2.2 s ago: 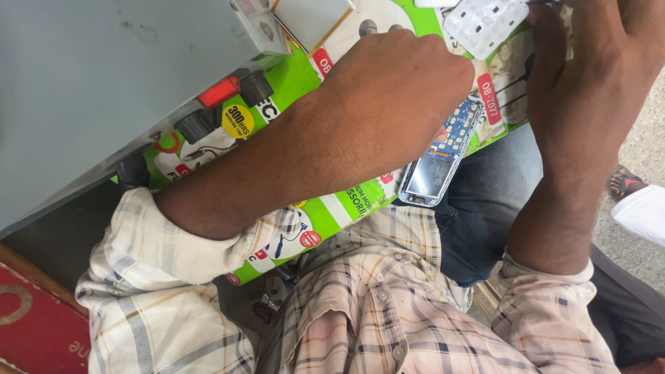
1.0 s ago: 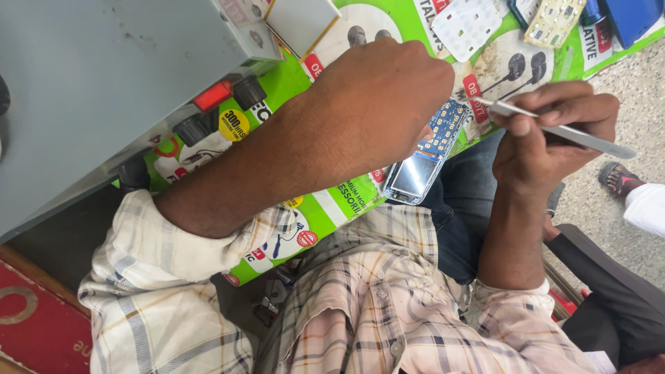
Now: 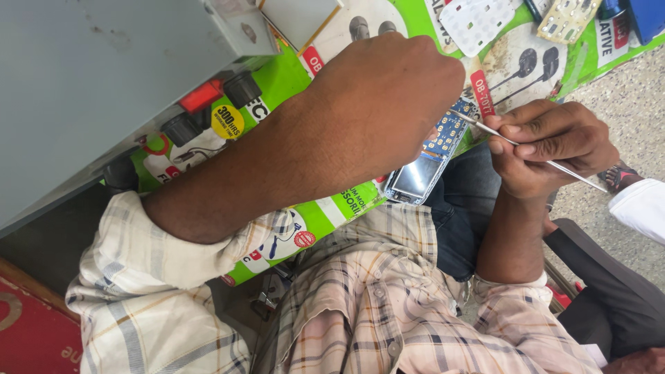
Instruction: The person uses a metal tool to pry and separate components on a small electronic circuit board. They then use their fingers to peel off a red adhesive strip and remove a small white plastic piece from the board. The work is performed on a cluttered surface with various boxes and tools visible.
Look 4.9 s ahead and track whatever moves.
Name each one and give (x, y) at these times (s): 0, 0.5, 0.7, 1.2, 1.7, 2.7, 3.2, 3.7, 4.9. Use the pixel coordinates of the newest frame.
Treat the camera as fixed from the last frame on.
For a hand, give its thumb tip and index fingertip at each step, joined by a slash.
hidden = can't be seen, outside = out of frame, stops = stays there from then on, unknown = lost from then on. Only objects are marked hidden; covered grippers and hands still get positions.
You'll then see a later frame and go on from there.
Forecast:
right hand: (496, 138)/(524, 145) (494, 139)/(520, 146) (495, 136)/(516, 147) (493, 140)/(518, 145) (494, 139)/(515, 145) (491, 138)/(515, 144) (492, 138)/(517, 141) (491, 138)/(519, 144) (503, 136)/(536, 137)

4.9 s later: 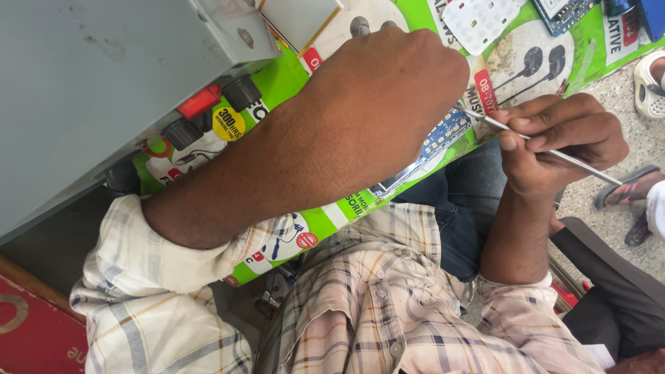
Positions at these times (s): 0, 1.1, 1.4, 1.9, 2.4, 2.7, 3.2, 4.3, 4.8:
metal tweezers: (540, 145) (537, 145) (537, 142) (567, 125) outside (635, 1) (587, 15) (577, 25) (587, 36)
blue phone circuit board with screen: (427, 151) (425, 151) (423, 150) (434, 124) (460, 97) (458, 88) (449, 88) stops
left hand: (423, 104)/(419, 93) (417, 104)/(419, 89) (417, 102)/(420, 88) (407, 102)/(426, 80) (419, 121)/(471, 45) (414, 108)/(457, 60) (419, 80)/(459, 63) (416, 85)/(443, 66) (423, 88)/(442, 66)
right hand: (506, 132)/(541, 133) (501, 131)/(536, 134) (504, 126)/(539, 130) (546, 119)/(590, 110) outside/(630, 40) (593, 5)/outside (559, 33)/(599, 7) (544, 48)/(580, 32) (537, 43)/(587, 27)

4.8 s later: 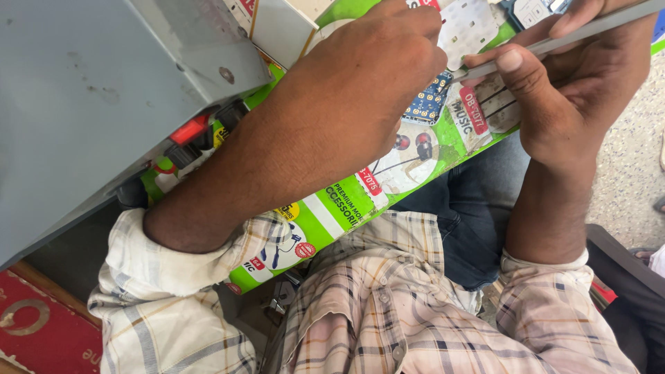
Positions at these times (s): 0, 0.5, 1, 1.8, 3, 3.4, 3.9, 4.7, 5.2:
left hand: (400, 103)/(413, 82) (405, 116)/(416, 81) (404, 110)/(416, 82) (401, 118)/(411, 87) (401, 105)/(409, 82) (400, 105)/(408, 81) (398, 116)/(409, 85) (402, 122)/(412, 84) (404, 120)/(412, 84)
right hand: (513, 51)/(561, 32) (522, 60)/(553, 41) (525, 56)/(555, 39) (526, 59)/(561, 41) (498, 56)/(542, 42) (510, 55)/(548, 43) (521, 55)/(559, 44) (522, 58)/(560, 46) (527, 59)/(560, 45)

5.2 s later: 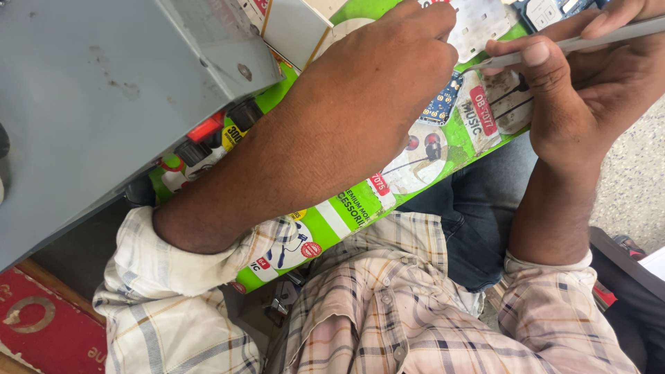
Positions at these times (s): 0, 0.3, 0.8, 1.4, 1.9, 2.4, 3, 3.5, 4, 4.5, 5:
left hand: (415, 119)/(427, 83) (417, 125)/(430, 83) (417, 115)/(430, 80) (414, 125)/(429, 80) (417, 123)/(436, 74) (418, 124)/(433, 76) (417, 88)/(467, 36) (420, 96)/(437, 82) (411, 111)/(419, 100) (410, 110)/(411, 99) (408, 100)/(407, 91)

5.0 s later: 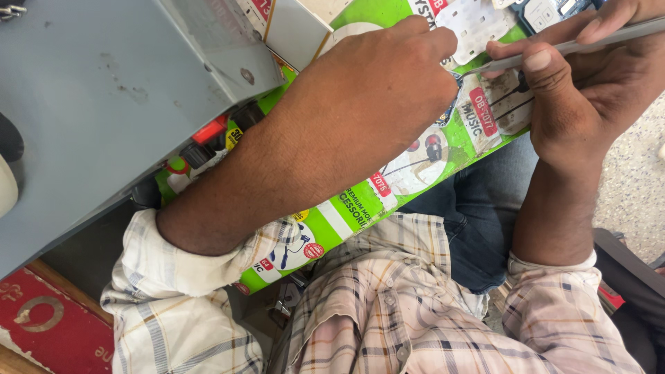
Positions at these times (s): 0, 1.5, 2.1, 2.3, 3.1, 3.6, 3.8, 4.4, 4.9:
metal tweezers: (574, 46) (584, 89) (573, 109) (573, 109) (577, 97) stops
left hand: (406, 104)/(406, 95) (401, 116)/(404, 98) (405, 113)/(409, 98) (404, 109)/(406, 96) (405, 107)/(406, 96) (403, 107)/(403, 99) (410, 107)/(406, 99) (407, 118)/(404, 102) (405, 116)/(404, 97)
right hand: (541, 61)/(570, 50) (526, 71)/(581, 64) (500, 86)/(557, 86) (505, 85)/(560, 85) (511, 78)/(565, 77) (509, 76)/(564, 75) (509, 77)/(562, 79) (510, 74)/(568, 75) (515, 77)/(569, 74)

